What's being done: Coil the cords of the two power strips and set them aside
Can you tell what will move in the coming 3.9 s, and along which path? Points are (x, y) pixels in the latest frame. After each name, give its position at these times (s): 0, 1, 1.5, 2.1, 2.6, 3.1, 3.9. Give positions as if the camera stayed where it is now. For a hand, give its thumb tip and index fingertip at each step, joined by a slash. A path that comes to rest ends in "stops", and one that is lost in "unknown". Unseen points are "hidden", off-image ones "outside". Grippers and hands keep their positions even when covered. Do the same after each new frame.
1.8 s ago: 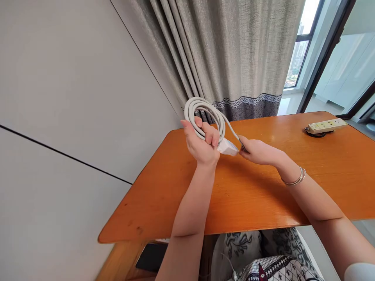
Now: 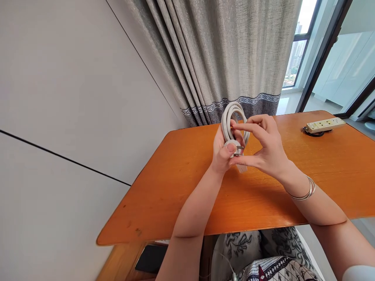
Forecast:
white power strip with blue sockets and cord: (239, 156) (245, 170) (243, 165) (257, 160) (261, 156) (271, 161) (246, 159)
left hand: (233, 143)/(235, 127) (194, 115)/(238, 116) (197, 119)/(236, 113) (224, 123)/(248, 125) (239, 132)/(254, 130) (258, 146)/(261, 139) (241, 122)/(245, 129)
right hand: (226, 157)/(231, 128) (263, 106)/(262, 125) (268, 108)/(269, 126) (290, 100)/(288, 115) (293, 103)/(287, 108) (291, 103)/(290, 116) (275, 100)/(270, 114)

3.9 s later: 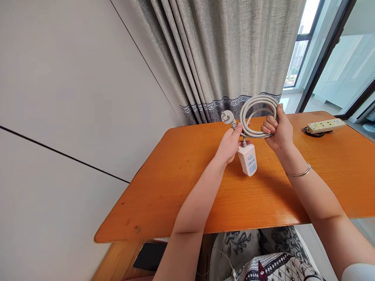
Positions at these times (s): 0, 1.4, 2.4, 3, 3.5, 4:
white power strip with blue sockets and cord: (248, 158) (250, 153) (247, 129) (256, 128) (258, 116) (244, 124)
left hand: (243, 121)/(247, 128) (236, 122)/(242, 119) (226, 119)/(227, 121) (241, 126)/(243, 125) (232, 120)/(242, 117) (207, 125)/(227, 130)
right hand: (278, 99)/(273, 113) (268, 104)/(257, 116) (249, 133)/(247, 114) (258, 121)/(256, 118) (263, 108)/(265, 109) (248, 120)/(251, 122)

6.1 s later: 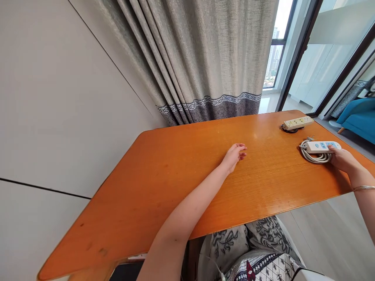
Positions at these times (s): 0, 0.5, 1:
left hand: (244, 147)/(243, 147) (230, 160)/(228, 158) (229, 163)/(231, 162)
right hand: (325, 141)/(325, 145) (326, 142)/(331, 145) (252, 152)/(249, 144)

